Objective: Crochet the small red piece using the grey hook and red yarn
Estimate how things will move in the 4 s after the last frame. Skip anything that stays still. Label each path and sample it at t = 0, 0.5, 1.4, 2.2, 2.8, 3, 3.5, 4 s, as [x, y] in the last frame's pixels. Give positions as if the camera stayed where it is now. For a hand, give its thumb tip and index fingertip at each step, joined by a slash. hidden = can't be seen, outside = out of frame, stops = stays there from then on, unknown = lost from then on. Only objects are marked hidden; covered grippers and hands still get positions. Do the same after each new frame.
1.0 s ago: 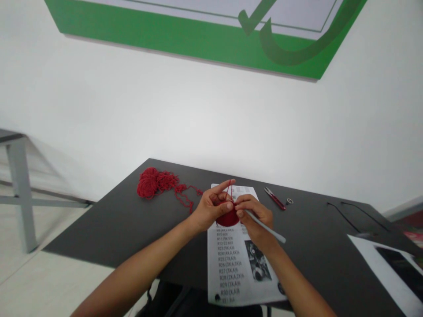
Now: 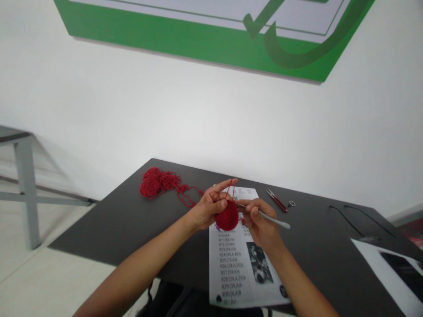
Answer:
grey crochet hook: [263, 214] [263, 219] [266, 203] [274, 208] [263, 230] [254, 236] [269, 224] [266, 217]
small round red crochet piece: [227, 216] [223, 215] [236, 214] [233, 211] [231, 207] [233, 210] [232, 207] [227, 198]
left hand: [227, 203]/[235, 181] [225, 200]/[235, 183] [240, 210]/[238, 182] [240, 206]/[236, 181] [236, 205]/[235, 182] [237, 203]/[235, 184] [236, 201]/[234, 182] [231, 194]/[229, 177]
right hand: [252, 209]/[245, 211] [250, 212]/[245, 213] [249, 200]/[245, 200] [253, 201]/[249, 203] [240, 210]/[237, 209] [237, 210]/[234, 205] [246, 209]/[239, 206] [250, 204]/[244, 206]

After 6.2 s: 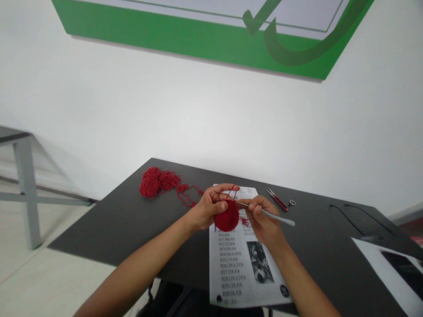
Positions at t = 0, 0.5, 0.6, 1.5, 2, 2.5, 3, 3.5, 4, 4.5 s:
grey crochet hook: [266, 212] [263, 210] [264, 209] [276, 213] [260, 232] [262, 232] [258, 223] [262, 223] stops
small round red crochet piece: [227, 216] [231, 217] [234, 214] [234, 212] [234, 212] [233, 209] [229, 199] [230, 201] [229, 202] [227, 198]
left hand: [229, 206]/[236, 189] [230, 209]/[239, 193] [235, 212]/[240, 192] [242, 211]/[241, 191] [241, 207]/[241, 190] [239, 202]/[238, 190] [233, 192]/[232, 183] [233, 192]/[232, 184] [233, 192]/[232, 183] [228, 192]/[233, 184]
right hand: [255, 209]/[249, 211] [257, 201]/[252, 208] [257, 203]/[251, 207] [254, 205]/[248, 208] [238, 210]/[234, 209] [243, 212]/[238, 206] [241, 209]/[237, 208] [246, 207]/[240, 202] stops

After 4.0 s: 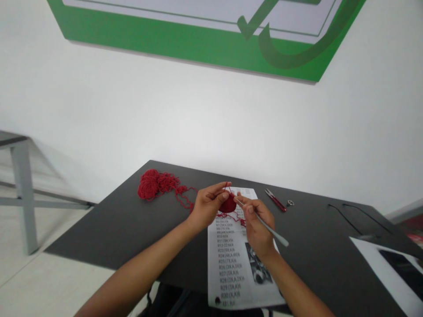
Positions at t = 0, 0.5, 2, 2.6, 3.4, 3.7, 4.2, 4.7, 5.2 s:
grey crochet hook: [262, 221] [260, 221] [260, 218] [262, 216] [261, 213] [261, 219] [260, 215] [256, 211] [259, 215]
small round red crochet piece: [227, 203] [226, 199] [230, 212] [227, 212] [224, 211] [223, 211] [221, 214] [228, 216] [233, 209]
left hand: [231, 193]/[230, 184] [227, 193]/[231, 185] [235, 206]/[237, 189] [230, 207]/[235, 188] [226, 201]/[231, 188] [225, 200]/[229, 190] [222, 200]/[228, 191] [227, 204]/[232, 194] [237, 204]/[237, 190]
right hand: [247, 206]/[239, 203] [244, 206]/[238, 205] [243, 208]/[237, 209] [244, 209]/[240, 211] [250, 206]/[245, 209] [246, 211]/[242, 213] [250, 209]/[244, 211] [251, 201]/[247, 205] [243, 205]/[241, 203]

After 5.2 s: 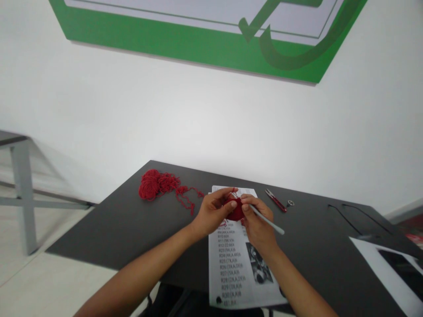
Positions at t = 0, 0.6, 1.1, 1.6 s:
grey crochet hook: [260, 215] [261, 214] [270, 206] [276, 211]
right hand: [244, 205]/[242, 204] [245, 208]/[243, 205] [257, 205]/[248, 204] [256, 206]/[250, 208]

